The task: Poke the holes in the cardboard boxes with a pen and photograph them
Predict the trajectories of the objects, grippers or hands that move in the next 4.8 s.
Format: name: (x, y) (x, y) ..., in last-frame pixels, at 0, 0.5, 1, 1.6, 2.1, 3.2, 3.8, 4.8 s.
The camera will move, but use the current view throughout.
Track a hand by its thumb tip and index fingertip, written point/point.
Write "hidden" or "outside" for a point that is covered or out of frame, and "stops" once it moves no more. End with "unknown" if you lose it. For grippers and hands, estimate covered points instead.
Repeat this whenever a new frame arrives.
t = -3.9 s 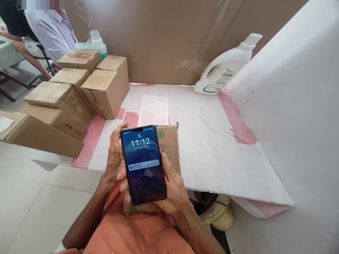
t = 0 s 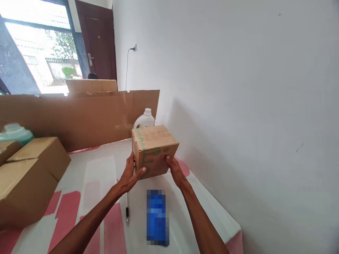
cardboard box with green print: (155, 151) (166, 139) (163, 132) (152, 148) stops
tall narrow cardboard box: hidden hidden hidden hidden hidden outside outside (91, 242)
right hand: (166, 154)/(158, 149) (167, 154)/(169, 151) (163, 145)/(164, 148) (117, 202)/(118, 206) outside unknown

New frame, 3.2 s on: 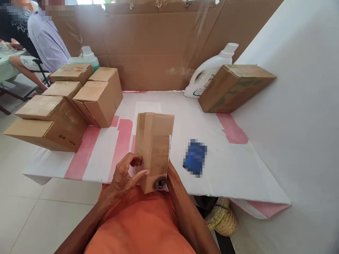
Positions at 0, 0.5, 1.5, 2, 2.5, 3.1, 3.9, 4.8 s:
tall narrow cardboard box: (154, 150) (141, 158) (154, 145) (153, 168) (138, 172) (137, 175) (134, 174) (143, 177)
left hand: (148, 168)/(140, 163) (115, 145)/(126, 134) (136, 157)/(140, 144) (140, 158)/(131, 139) (137, 150)/(130, 129) (132, 141)/(128, 132) (128, 141)/(128, 133) (141, 142)/(142, 134)

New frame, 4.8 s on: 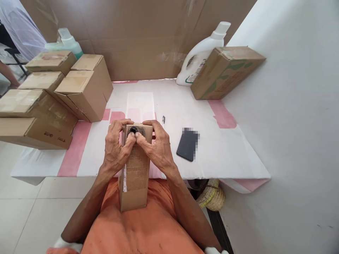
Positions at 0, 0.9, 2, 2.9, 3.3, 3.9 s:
tall narrow cardboard box: (136, 168) (130, 166) (132, 165) (128, 166) stops
clear pen with black cap: (164, 122) (164, 122) (183, 130) (164, 142) (170, 135) (181, 117)
left hand: (132, 133)/(133, 125) (122, 132)/(122, 124) (135, 143)/(128, 124) (133, 145)/(125, 123) (132, 145)/(125, 123) (128, 143)/(119, 122)
right hand: (136, 134)/(141, 126) (166, 143)/(173, 144) (155, 125)/(158, 125) (130, 139)/(129, 142) (137, 129)/(141, 132) (161, 121)/(166, 134)

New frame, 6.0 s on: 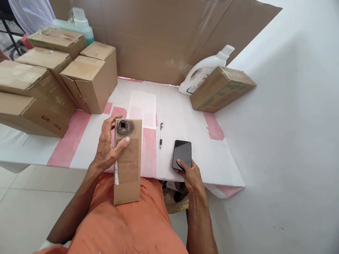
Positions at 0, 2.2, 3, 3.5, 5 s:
black smartphone: (182, 156) (147, 146) (170, 139) (177, 146) (172, 144)
tall narrow cardboard box: (128, 162) hidden (130, 161) (133, 161) (109, 172)
right hand: (176, 158)/(180, 159) (167, 160)/(146, 139) (182, 143)/(166, 140) (180, 143)/(176, 150) (128, 157)/(126, 131)

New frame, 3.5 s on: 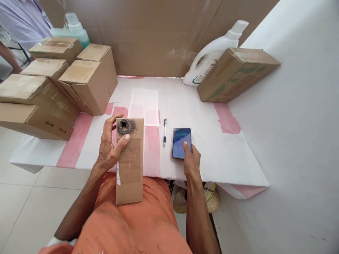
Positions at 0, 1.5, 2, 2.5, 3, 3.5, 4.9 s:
tall narrow cardboard box: (130, 162) (102, 174) (101, 180) (127, 127) (126, 132) (117, 119) (248, 83)
right hand: (185, 140)/(182, 147) (122, 158)/(123, 131) (134, 175)/(123, 144) (131, 144)/(133, 131) (131, 150)/(133, 128) (135, 150)/(137, 125) (217, 104)/(227, 102)

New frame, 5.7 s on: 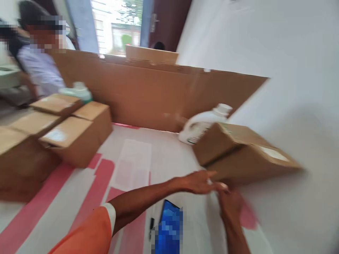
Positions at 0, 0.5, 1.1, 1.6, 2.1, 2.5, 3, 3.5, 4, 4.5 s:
flat square cardboard box: (25, 177) (25, 177) (30, 186) (114, 191) (124, 201) (123, 198) (114, 201) (109, 218) (99, 218) (105, 210)
left hand: (227, 189)/(216, 173) outside outside (57, 220)/(78, 199) outside/(99, 223) outside/(113, 231) (77, 235)/(84, 201) (62, 231)/(83, 199) (66, 211)/(88, 208) (70, 223)/(80, 218)
right hand: (215, 181)/(218, 182) (87, 183)/(91, 181) (2, 226)/(35, 183) (115, 213)/(113, 200) (120, 220)/(115, 206) (116, 247)/(137, 207) outside/(131, 220) outside/(118, 231) (125, 249)/(113, 235) outside/(121, 209)

